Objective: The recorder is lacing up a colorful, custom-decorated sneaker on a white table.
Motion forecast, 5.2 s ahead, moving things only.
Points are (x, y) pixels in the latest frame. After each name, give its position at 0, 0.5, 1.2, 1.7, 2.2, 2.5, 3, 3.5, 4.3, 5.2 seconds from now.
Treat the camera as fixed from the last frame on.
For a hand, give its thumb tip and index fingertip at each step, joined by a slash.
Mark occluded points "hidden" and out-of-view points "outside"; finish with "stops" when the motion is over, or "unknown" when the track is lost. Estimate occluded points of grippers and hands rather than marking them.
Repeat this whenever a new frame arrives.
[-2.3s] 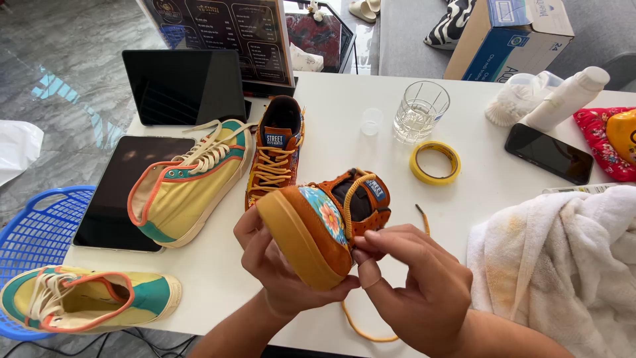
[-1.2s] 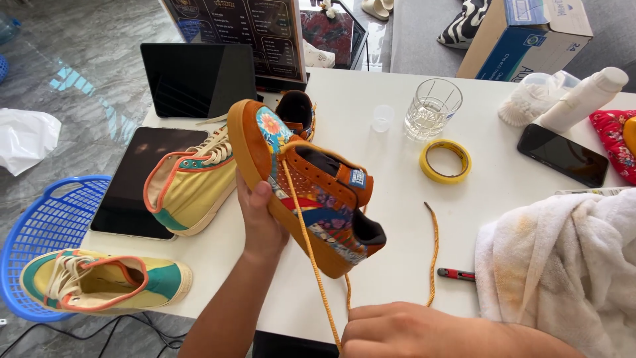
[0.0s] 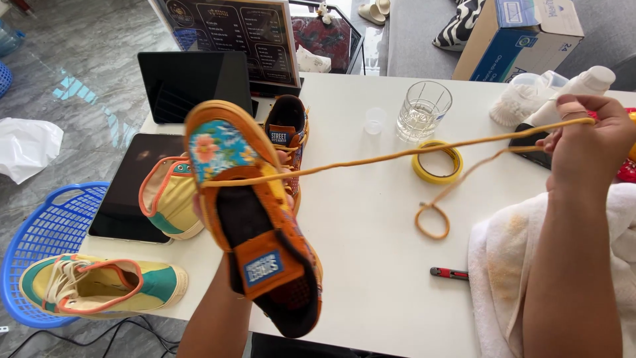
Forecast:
orange sneaker with blue floral toe: (253, 219) (271, 213) (296, 233) (305, 236) (320, 256) (320, 256) (332, 260) (337, 255) (341, 252) (330, 250)
orange shoelace: (397, 155) (374, 270) (396, 270) (387, 327) (389, 307) (388, 301) (390, 295) (389, 290) (386, 292) (383, 287)
left hand: (196, 182)/(263, 153) (209, 188)/(284, 147) (238, 217)/(304, 162) (258, 266)/(285, 199) (270, 278)/(304, 211) (274, 272)/(309, 211) (282, 278)/(321, 200) (291, 277)/(329, 195) (299, 279)/(327, 194) (284, 263)/(319, 184)
right hand: (564, 101)/(566, 99) (435, 208)/(420, 188) (434, 203)/(418, 196) (432, 240)/(435, 231) (388, 236)/(387, 222) (382, 228)/(375, 223) (397, 247)/(394, 234) (390, 245)/(393, 236) (391, 240)/(381, 230) (376, 239)/(374, 214)

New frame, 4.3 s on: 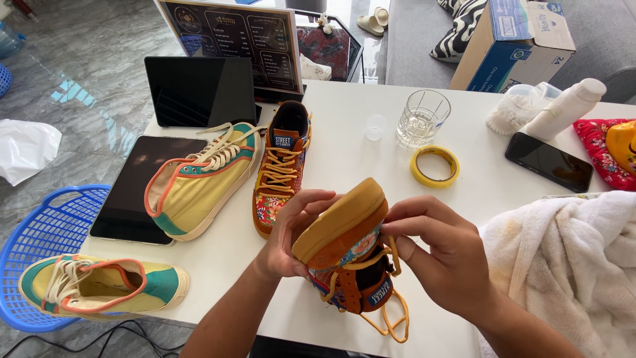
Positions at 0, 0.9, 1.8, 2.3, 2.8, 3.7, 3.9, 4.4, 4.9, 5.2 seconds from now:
orange sneaker with blue floral toe: (348, 249) (337, 247) (287, 198) (344, 261) (354, 255) (350, 265) stops
orange shoelace: (392, 288) (389, 284) (396, 176) (442, 240) (412, 223) (383, 292) (382, 295) (382, 264) (389, 258) (387, 257)
left hand: (306, 275)/(333, 194) (292, 259)/(325, 184) (232, 177)/(270, 156) (330, 209)/(384, 221) (348, 200)/(352, 192) (319, 236)/(324, 232) (297, 238)/(307, 235) (362, 221)/(367, 212) (380, 213)/(383, 209) (372, 215)/(373, 199)
right hand: (396, 238)/(387, 228) (381, 237)/(380, 212) (539, 237)/(536, 221) (623, 236)/(621, 222) (513, 142)/(515, 132) (356, 272)/(349, 266) (354, 275)/(349, 269) (382, 227)/(375, 212) (387, 211)/(376, 202) (390, 214)/(380, 208)

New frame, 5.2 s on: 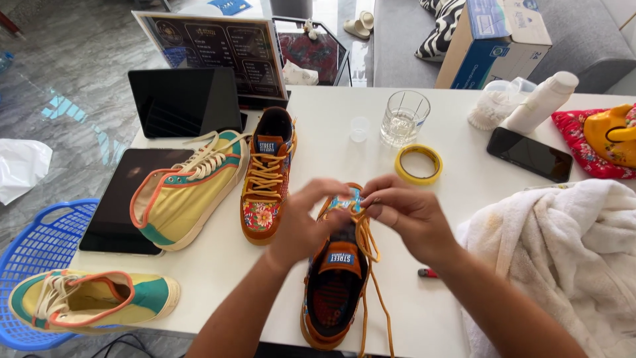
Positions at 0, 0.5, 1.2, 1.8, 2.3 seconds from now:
left hand: (353, 212)/(354, 197) (350, 193)/(353, 178) (342, 191)/(339, 173) (364, 233)/(360, 210) (359, 227)/(362, 219)
right hand: (371, 210)/(361, 206) (405, 201)/(394, 186) (395, 214)/(383, 196) (370, 220)/(360, 211) (364, 219)/(354, 212)

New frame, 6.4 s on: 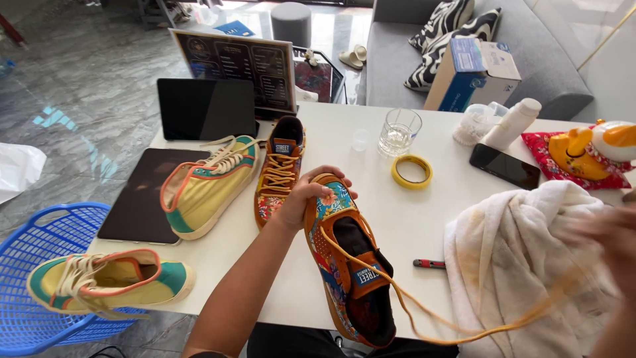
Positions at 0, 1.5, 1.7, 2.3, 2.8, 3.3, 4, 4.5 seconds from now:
orange sneaker with blue floral toe: (346, 261) (358, 260) (357, 259) (362, 246) (356, 236) stops
orange shoelace: hidden hidden (405, 216) (386, 205) (358, 229) stops
left hand: (327, 193)/(341, 176) (338, 189)/(343, 179) (338, 183)/(341, 181) (359, 199)/(364, 201) (336, 197)/(338, 202) (331, 207)/(330, 207) (332, 206)/(326, 207) (337, 207)/(334, 201)

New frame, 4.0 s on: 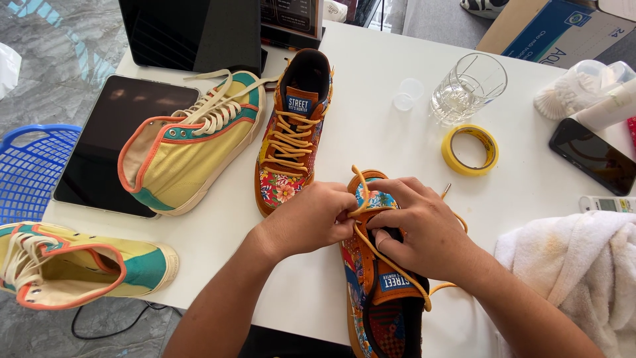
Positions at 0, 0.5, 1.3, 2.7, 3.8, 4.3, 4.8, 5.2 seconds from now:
orange sneaker with blue floral toe: (383, 273) (383, 272) (382, 275) (380, 277) (380, 277) (377, 279) (376, 279) (378, 287)
orange shoelace: (383, 257) (383, 258) (380, 256) (379, 258) (379, 256) (375, 255) (375, 254) (389, 271)
left hand: (352, 221)/(344, 220) (360, 225)/(356, 217) (355, 217)/(355, 212) (355, 218)/(349, 215) (352, 224)/(351, 220) (354, 220)/(350, 221) (358, 227)/(354, 210) (374, 304)/(356, 221)
right hand: (379, 234)/(374, 230) (378, 234)/(373, 229) (371, 226)/(367, 218) (371, 229)/(365, 224) (372, 236)/(369, 229) (366, 238)/(368, 229) (369, 237)/(362, 226) (372, 236)/(364, 225)

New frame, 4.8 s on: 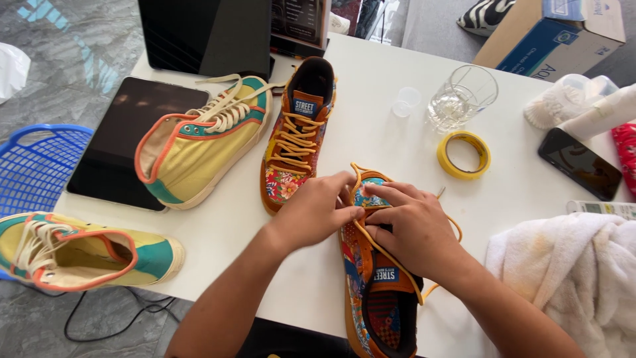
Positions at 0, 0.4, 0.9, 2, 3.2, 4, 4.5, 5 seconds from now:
orange sneaker with blue floral toe: (379, 268) (378, 272) (351, 277) (358, 280) (338, 273) (361, 270) (356, 270) (350, 264)
orange shoelace: (378, 247) (391, 262) (373, 287) (375, 281) (354, 279) (393, 265) (408, 283) (393, 264)
left hand: (361, 220)/(357, 205) (376, 292)/(360, 211) (342, 296)/(360, 203) (353, 245)/(355, 234) (350, 239)/(357, 213) (353, 233)/(365, 207) (379, 215)/(377, 177) (390, 196)/(391, 167)
right hand: (372, 230)/(365, 221) (375, 229)/(367, 219) (375, 230)/(368, 215) (373, 228)/(357, 205) (380, 242)/(388, 237) (439, 323)/(428, 322) (457, 357)/(452, 355) (418, 290)/(407, 283)

